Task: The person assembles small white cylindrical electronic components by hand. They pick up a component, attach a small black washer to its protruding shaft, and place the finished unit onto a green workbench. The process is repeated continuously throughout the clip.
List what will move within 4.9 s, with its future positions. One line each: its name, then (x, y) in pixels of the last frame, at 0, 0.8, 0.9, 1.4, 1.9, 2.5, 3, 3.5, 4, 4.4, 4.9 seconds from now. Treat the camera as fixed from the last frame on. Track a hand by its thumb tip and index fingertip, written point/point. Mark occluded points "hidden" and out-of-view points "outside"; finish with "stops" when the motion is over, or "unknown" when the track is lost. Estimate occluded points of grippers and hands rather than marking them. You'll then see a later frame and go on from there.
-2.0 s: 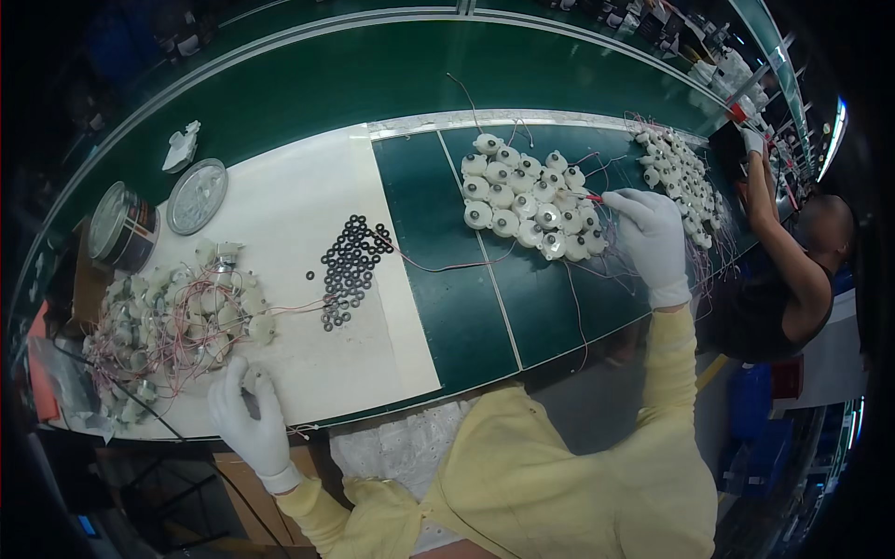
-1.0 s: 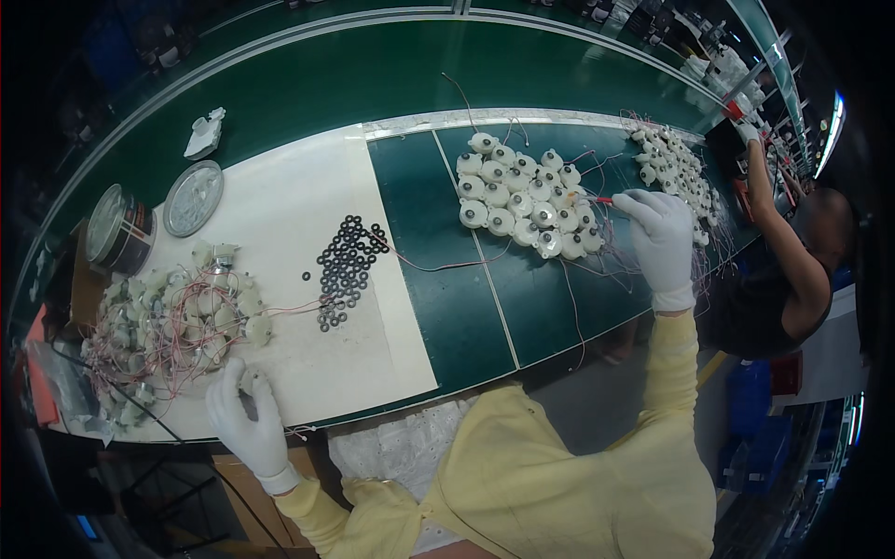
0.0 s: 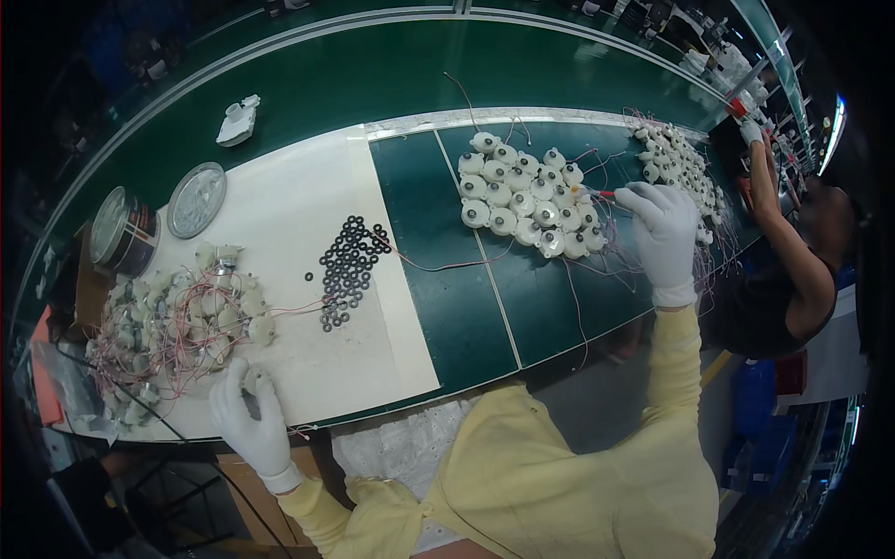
small red-handled brush: (604, 194) (599, 212) (597, 213) (600, 212) (618, 237) (622, 241) (626, 242) (615, 233) (630, 239) stops
right hand: (638, 207)/(624, 196) (630, 225)/(619, 208) (628, 225)/(615, 210) (632, 222)/(620, 210) (652, 249)/(641, 234) (651, 255)/(640, 239) (655, 257)/(644, 241) (644, 246)/(634, 232) (659, 252)/(649, 235) (656, 256)/(646, 239) (650, 258)/(638, 252)

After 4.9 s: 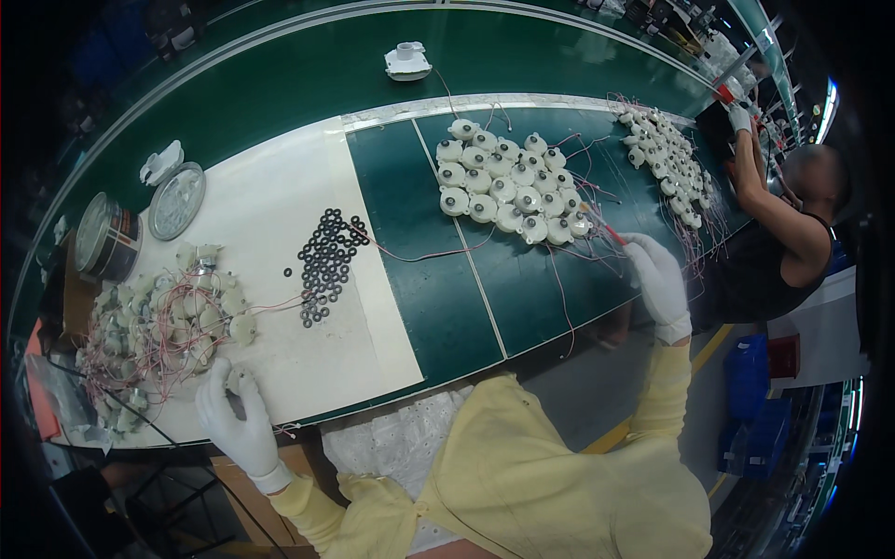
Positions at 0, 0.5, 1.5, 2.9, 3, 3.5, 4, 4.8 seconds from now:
small red-handled brush: (611, 232) (607, 234) (616, 222) (606, 214) (603, 217) (607, 221) (614, 216) (595, 188)
right hand: (628, 245)/(616, 239) (623, 246)/(613, 244) (638, 240)/(631, 223) (630, 231)/(621, 212) (627, 232)/(618, 214) (629, 237)/(621, 220) (633, 235)/(626, 218) (620, 205)/(613, 184)

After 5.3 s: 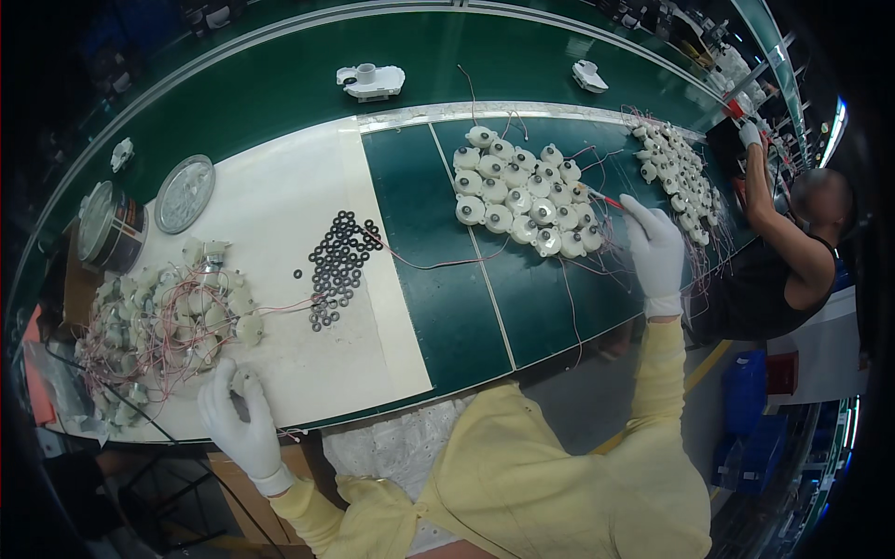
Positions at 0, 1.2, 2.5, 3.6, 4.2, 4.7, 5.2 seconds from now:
small red-handled brush: (607, 200) (617, 212) (400, 328) hidden (144, 229) stops
batch of white components with washers: (524, 194) (524, 194) (524, 194) (524, 194) (527, 196) (528, 195) (611, 187)
left hand: (246, 380)/(226, 361) (251, 385)/(227, 364) (437, 404)/(441, 376) (263, 171)/(261, 128) (428, 250)/(419, 150) (437, 232)/(445, 139) (553, 203)/(552, 132)
right hand: (628, 217)/(624, 197) (639, 237)/(637, 216) (420, 409)/(394, 348) (426, 372)/(411, 311) (461, 331)/(468, 269) (473, 320)/(476, 264) (606, 252)/(615, 229)

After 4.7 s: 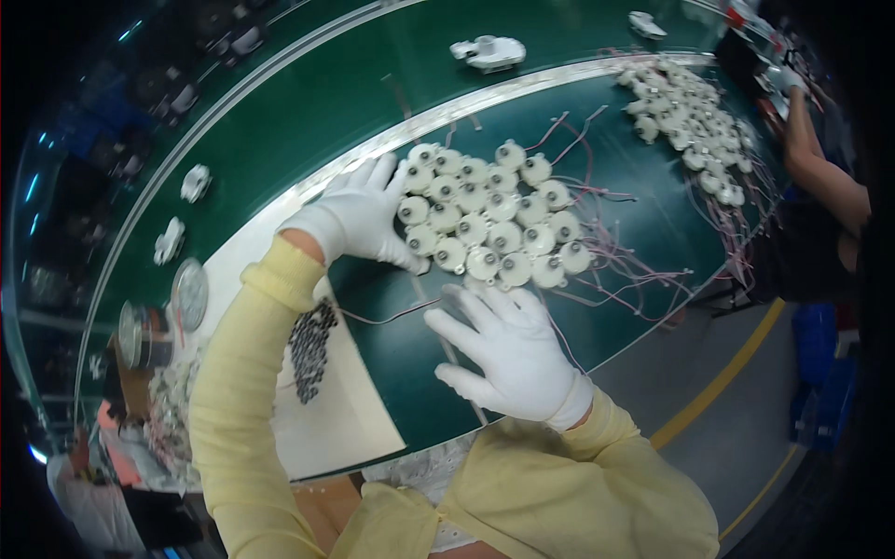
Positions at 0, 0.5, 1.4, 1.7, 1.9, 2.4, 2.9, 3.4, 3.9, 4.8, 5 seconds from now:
batch of white components with washers: (489, 214) (610, 158) (626, 138) (626, 138) hidden hidden hidden hidden hidden hidden hidden
left hand: (415, 271)/(402, 163) (544, 197)/(528, 106) (485, 415)/(476, 355) (396, 504)/(368, 449) (307, 542)/(219, 487) (195, 523)/(137, 459) (152, 491)/(113, 484) (248, 428)/(217, 413) (216, 419)/(183, 411) (265, 410)/(234, 386) (264, 415)/(243, 396)
right hand: (448, 371)/(439, 313) (612, 249)/(620, 215) (512, 261)/(507, 198) (516, 303)/(498, 214) (364, 519)/(232, 389) (171, 459)/(85, 370) (82, 349)/(42, 271) (168, 378)/(163, 366) (197, 381)/(201, 364) (226, 330)/(229, 312) (234, 312)/(225, 280)

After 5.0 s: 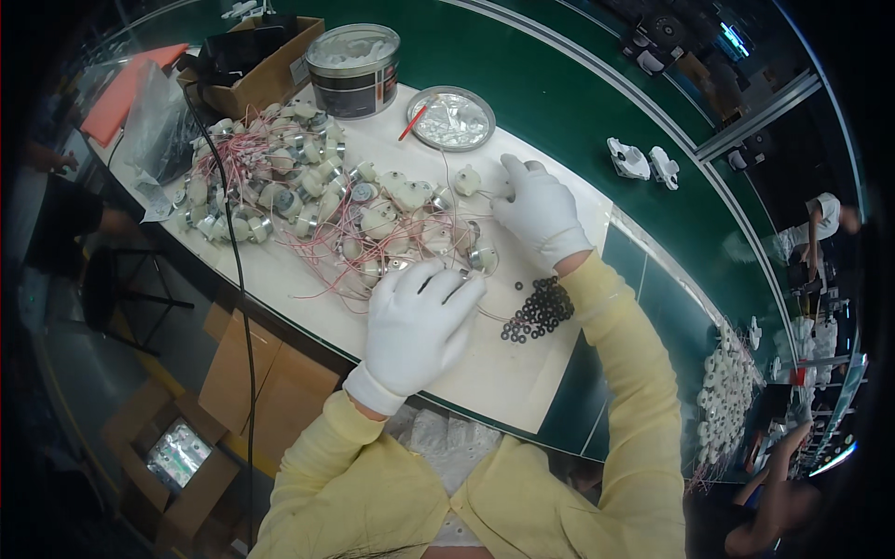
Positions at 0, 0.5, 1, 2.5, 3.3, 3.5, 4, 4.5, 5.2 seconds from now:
tangled bunch of wired white components: (396, 226) (396, 228) (412, 239) stops
pile of black washers: (540, 310) (540, 310) (540, 310) (535, 337) (548, 334) stops
white cylindrical wired component: hidden hidden hidden hidden hidden hidden (605, 404) (585, 387) (562, 369)
white cylindrical wired component: (467, 180) (492, 187) (496, 177) stops
left hand: (464, 313)/(479, 282) (497, 291)/(512, 253) (525, 350)/(548, 296) (506, 363)/(523, 304) (542, 362)/(541, 299) (498, 383)/(503, 319) (407, 334)/(410, 297) (437, 359)/(445, 324) (448, 373)/(439, 361)
right hand: (495, 197)/(507, 167) (602, 149)/(583, 111) (732, 399)/(734, 324) (647, 443)/(627, 381) (650, 435)/(638, 377) (637, 445)/(634, 383) (582, 395)/(599, 380) (584, 396)/(588, 366) (560, 386)/(572, 357)

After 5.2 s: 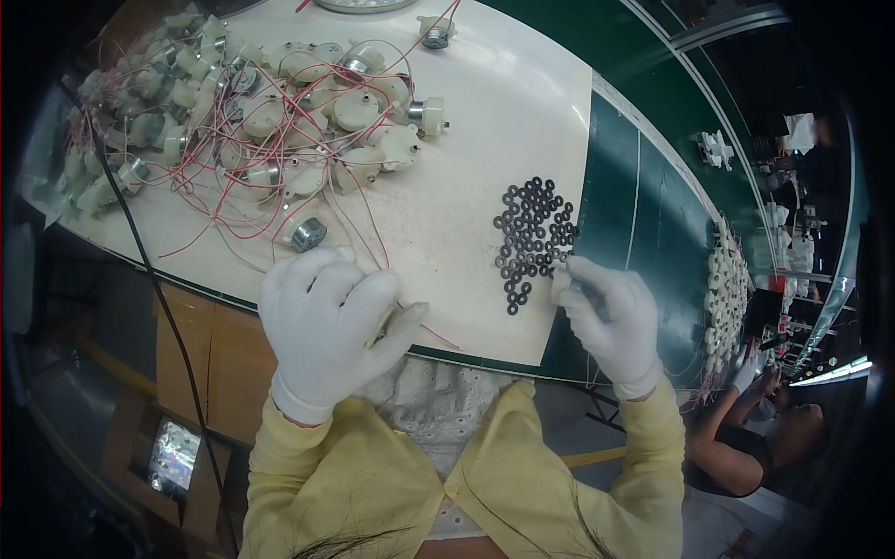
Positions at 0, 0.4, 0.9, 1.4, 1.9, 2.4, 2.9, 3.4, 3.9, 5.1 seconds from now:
white cylindrical wired component: (566, 279) (557, 286) (563, 277) (575, 306) (598, 307) (556, 310) (597, 292) (646, 246) (673, 225) (673, 225)
white cylindrical wired component: hidden hidden hidden hidden hidden hidden hidden hidden (490, 434) (593, 296)
left hand: (407, 303)/(389, 291) (405, 303)/(392, 284) (405, 303)/(390, 287) (398, 309)/(389, 289) (401, 306)/(389, 288) (399, 307)/(388, 286) (387, 326)/(366, 296) (417, 378)/(384, 345) (532, 491)/(560, 338) (441, 292)/(454, 252)
right hand: (558, 300)/(570, 260) (552, 305)/(562, 271) (561, 297)/(568, 263) (572, 323)/(578, 294) (607, 300)/(593, 284) (562, 316)/(563, 299) (608, 284)/(605, 272) (624, 272)/(637, 241) (484, 433)/(499, 419) (611, 280)/(612, 259)

